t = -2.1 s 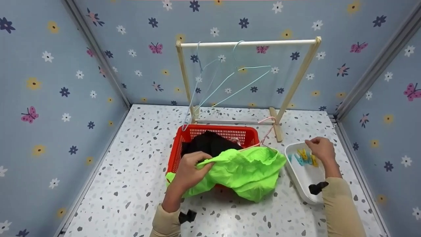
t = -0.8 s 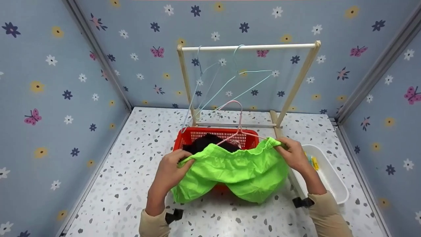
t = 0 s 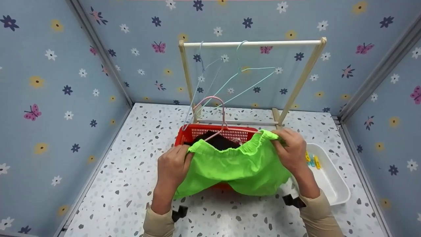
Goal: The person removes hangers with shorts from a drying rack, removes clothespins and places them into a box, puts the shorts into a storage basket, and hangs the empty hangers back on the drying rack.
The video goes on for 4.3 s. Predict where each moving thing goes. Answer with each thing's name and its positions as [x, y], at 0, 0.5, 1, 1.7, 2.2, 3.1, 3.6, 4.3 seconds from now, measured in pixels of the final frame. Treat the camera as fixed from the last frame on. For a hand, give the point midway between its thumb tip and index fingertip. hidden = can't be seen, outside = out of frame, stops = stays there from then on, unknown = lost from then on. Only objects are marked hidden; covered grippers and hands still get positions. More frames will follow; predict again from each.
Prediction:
neon green shorts: [232, 167] [224, 168] [224, 165] [217, 163] [213, 165] [217, 167] stops
pink wire hanger: [226, 134] [215, 139] [206, 138] [195, 127] [201, 127] [219, 135] [243, 137] [273, 137]
left hand: [187, 147] [193, 149] [179, 148] [166, 140] [176, 138] [196, 137] [203, 137] [202, 139]
right hand: [265, 132] [242, 136] [265, 131] [264, 140] [264, 141] [258, 133] [281, 133] [313, 139]

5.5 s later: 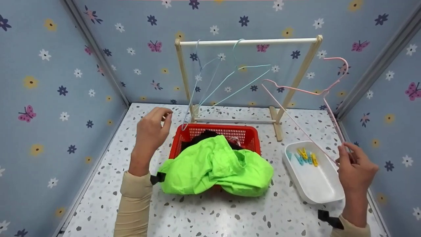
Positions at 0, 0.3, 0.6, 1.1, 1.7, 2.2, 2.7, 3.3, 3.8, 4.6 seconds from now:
neon green shorts: [216, 168] [216, 168] [216, 168] [216, 168] [216, 168] [216, 168] [216, 168] [216, 168] [216, 168] [219, 157]
pink wire hanger: [314, 113] [308, 110] [299, 101] [295, 90] [292, 86] [284, 88] [288, 90] stops
left hand: [167, 111] [160, 94] [167, 80] [177, 74] [180, 74] [179, 78] [156, 99] [168, 150] [178, 174] [191, 144]
right hand: [336, 142] [332, 137] [324, 130] [312, 116] [301, 106] [293, 113] [305, 127] [268, 161] [249, 169] [236, 138]

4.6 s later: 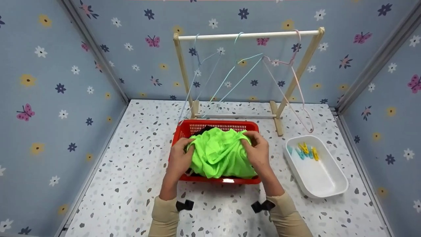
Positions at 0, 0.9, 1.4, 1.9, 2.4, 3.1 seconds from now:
left hand: [192, 141] [209, 145] [209, 138] [209, 140] stops
right hand: [237, 134] [208, 143] [211, 139] [211, 141] unknown

